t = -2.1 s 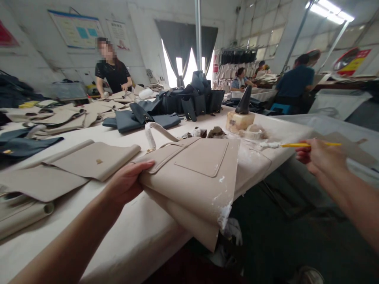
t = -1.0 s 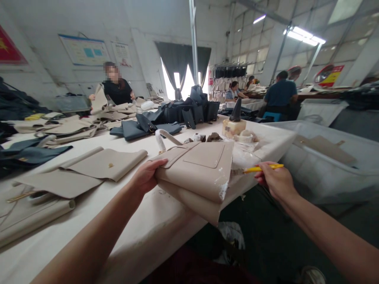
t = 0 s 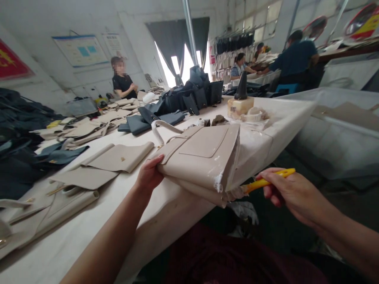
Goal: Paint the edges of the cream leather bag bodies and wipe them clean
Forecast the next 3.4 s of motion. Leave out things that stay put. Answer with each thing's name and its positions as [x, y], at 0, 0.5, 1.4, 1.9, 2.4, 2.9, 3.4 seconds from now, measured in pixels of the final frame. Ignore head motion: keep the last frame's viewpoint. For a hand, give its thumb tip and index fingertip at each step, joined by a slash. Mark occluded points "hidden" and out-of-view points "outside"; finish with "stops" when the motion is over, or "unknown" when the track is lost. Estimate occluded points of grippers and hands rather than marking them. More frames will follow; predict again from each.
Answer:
yellow-handled brush: [259, 184] [263, 180] [245, 186] [246, 185] [246, 181] [254, 185] [265, 168]
left hand: [165, 155]/[169, 152] [161, 161]/[165, 156] [159, 161]/[165, 159] stops
right hand: [261, 174]/[258, 179] [264, 173]/[262, 177] [252, 175]/[248, 179] [254, 176]/[253, 180] [255, 173]/[252, 172] [259, 174]/[257, 181] [270, 159]/[266, 164]

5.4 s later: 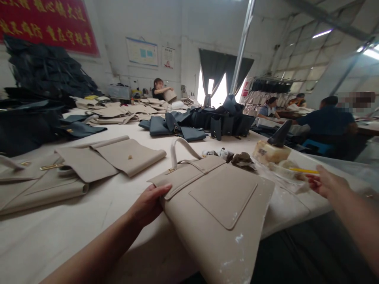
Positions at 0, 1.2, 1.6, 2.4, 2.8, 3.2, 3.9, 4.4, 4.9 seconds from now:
cream leather bag body with handle: [216, 209] [224, 220] [228, 209] [157, 136] [161, 148] [170, 182] [168, 188] stops
dark olive wiping rag: [243, 160] [243, 160] [243, 160] [243, 160] [243, 160] [241, 160] [197, 173] [204, 178] [199, 181]
left hand: [173, 186]/[178, 186] [198, 202]/[195, 209] [200, 187]/[203, 191] [132, 130]/[138, 128] [140, 141]/[145, 142] [152, 174]/[155, 179] [152, 185]/[153, 187] stops

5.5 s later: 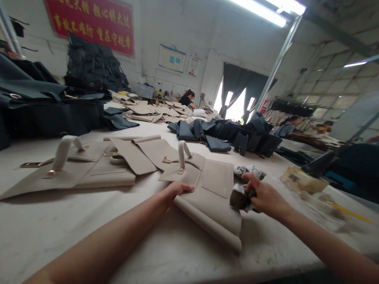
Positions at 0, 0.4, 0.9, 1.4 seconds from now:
cream leather bag body with handle: [208, 194] [207, 200] [208, 168] hidden
dark olive wiping rag: [242, 198] [230, 177] [259, 187] [273, 226]
left hand: [194, 189]/[194, 191] [194, 187]/[193, 190] [189, 159]/[194, 160] unknown
right hand: [254, 199]/[241, 181] [237, 174]/[231, 166] [267, 187]/[266, 183] [282, 225]/[264, 202]

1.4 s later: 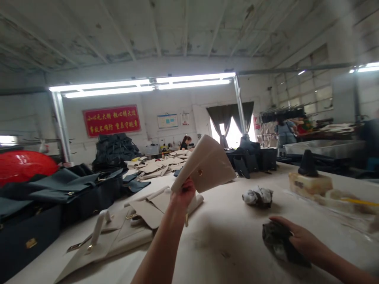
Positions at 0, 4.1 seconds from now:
dark olive wiping rag: [281, 241] [251, 214]
right hand: [289, 237]/[269, 219] [257, 213]/[252, 211]

